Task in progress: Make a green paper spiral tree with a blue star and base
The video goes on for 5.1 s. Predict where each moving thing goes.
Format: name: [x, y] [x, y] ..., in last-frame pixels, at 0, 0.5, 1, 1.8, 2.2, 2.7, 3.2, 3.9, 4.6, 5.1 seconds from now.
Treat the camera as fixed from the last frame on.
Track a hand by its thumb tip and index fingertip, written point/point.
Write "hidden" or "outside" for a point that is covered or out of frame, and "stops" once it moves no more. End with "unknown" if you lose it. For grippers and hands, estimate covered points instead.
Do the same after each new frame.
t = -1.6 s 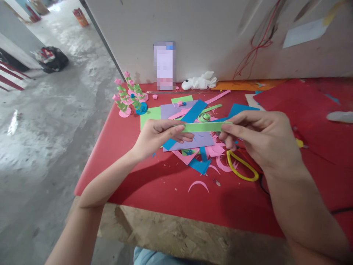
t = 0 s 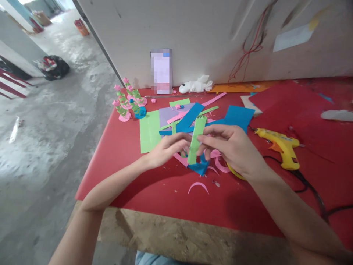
folded green paper strip: [196, 140] [194, 137] [195, 128] [191, 123] [181, 113] [182, 113] [185, 118] [184, 116] [195, 129] [196, 129]
scissors with yellow and red handles: [234, 168] [234, 168] [234, 168] [267, 152] [241, 162] [230, 160] [230, 161] [231, 162] [233, 162] [235, 163]
left hand: [187, 137]/[189, 149] [189, 141]/[186, 155] [186, 131]/[180, 143] [180, 127]/[176, 136] [176, 121]/[166, 133] [174, 121]/[170, 131] [178, 125]/[174, 134] [176, 124]/[173, 134] [184, 134]/[182, 148] [184, 134]/[180, 146]
right hand: [192, 139]/[197, 141] [199, 132]/[209, 137] [213, 120]/[208, 130] [249, 156]/[253, 149] [233, 181]/[211, 169] [225, 180]/[200, 167] [222, 180]/[201, 168] [221, 180]/[202, 170] unknown

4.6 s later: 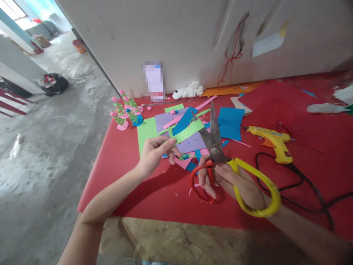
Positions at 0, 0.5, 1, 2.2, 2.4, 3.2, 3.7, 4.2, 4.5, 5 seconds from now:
folded green paper strip: [187, 132] [186, 132] [169, 118] [174, 132] [173, 135] [183, 146] [180, 144] [151, 124] stops
long narrow blue paper strip: [190, 131] [190, 131] [190, 131] [190, 131] [190, 131] [190, 131] [190, 131] [190, 131] [184, 135] [170, 122]
left hand: [177, 138]/[177, 151] [177, 138]/[175, 150] [163, 121]/[164, 128] [172, 136]/[175, 138] [173, 135]/[175, 137] [178, 146]/[181, 146] [175, 143]/[178, 146] [147, 128]/[151, 128] [163, 132]/[160, 138] [153, 106]/[158, 106]

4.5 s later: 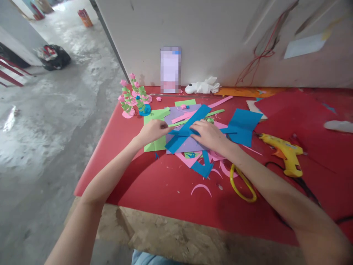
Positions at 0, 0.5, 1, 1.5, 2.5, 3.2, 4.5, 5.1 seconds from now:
long narrow blue paper strip: [200, 132] [201, 117] [183, 125] [196, 140] [207, 130] [217, 141] [220, 148] [222, 155]
left hand: [172, 126]/[167, 132] [172, 95]/[175, 96] [189, 93]/[204, 102] [221, 125]/[218, 145] [220, 137]/[228, 119] [218, 147]/[236, 149] [226, 151]/[233, 147] [227, 160]/[236, 150]
right hand: [191, 134]/[190, 133] [192, 114]/[192, 118] [186, 125]/[191, 134] [237, 104]/[231, 110] [226, 131]/[229, 129] [226, 139]/[237, 138] [229, 145]/[243, 147] [239, 150]/[248, 154]

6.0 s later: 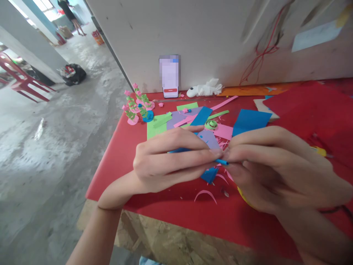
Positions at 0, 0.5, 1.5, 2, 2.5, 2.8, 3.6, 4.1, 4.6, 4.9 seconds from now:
long narrow blue paper strip: [216, 160] [192, 163] [185, 184] [193, 187] [185, 180] [177, 189] [176, 183] [162, 185] [176, 164] [183, 161]
left hand: [213, 163]/[217, 163] [201, 133]/[207, 147] [207, 134]/[190, 146] [209, 126]/[196, 139] [211, 130]/[213, 136] [212, 130]/[210, 140] [212, 134]/[214, 144] [214, 134]/[212, 146] [213, 131]/[208, 146] [216, 127]/[225, 143]

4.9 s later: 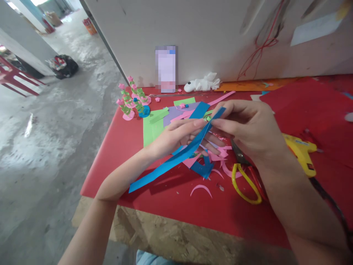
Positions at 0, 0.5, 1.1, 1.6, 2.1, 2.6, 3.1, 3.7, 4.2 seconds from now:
long narrow blue paper strip: [179, 157] [185, 150] [179, 153] [184, 149] [199, 131] [193, 139] [208, 126] [220, 119] [208, 118]
left hand: [214, 120]/[222, 138] [215, 132]/[216, 137] [209, 129]/[212, 139] [211, 132]/[211, 135] [211, 132]/[212, 138] [210, 127]/[211, 136] [224, 143]/[216, 134] [217, 134]/[216, 136] [212, 125]/[212, 133]
right hand: [207, 122]/[218, 123] [213, 113]/[225, 118] [207, 118]/[212, 120] [207, 118]/[206, 118] [221, 111]/[223, 113] [208, 119]/[209, 120] [217, 115]/[220, 114] [224, 111]/[230, 112] [211, 115]/[212, 116]

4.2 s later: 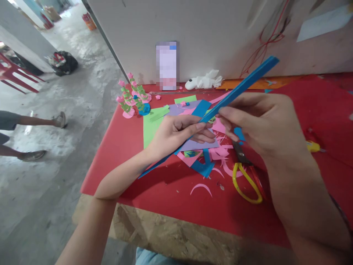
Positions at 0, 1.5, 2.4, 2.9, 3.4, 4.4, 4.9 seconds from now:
long narrow blue paper strip: [210, 116] [214, 106] [232, 92] [229, 95] [236, 91] [247, 85] [241, 73]
left hand: [215, 123]/[214, 131] [209, 122]/[212, 128] [215, 126]/[212, 131] [212, 123]/[213, 131] [218, 129]/[218, 130] [214, 128]/[217, 137] [213, 122]/[218, 131]
right hand: [213, 113]/[214, 113] [211, 108]/[212, 111] [213, 107]/[215, 109] [213, 106]/[216, 111] [207, 119]/[206, 121] [216, 109]/[219, 113] [207, 115]/[204, 117]

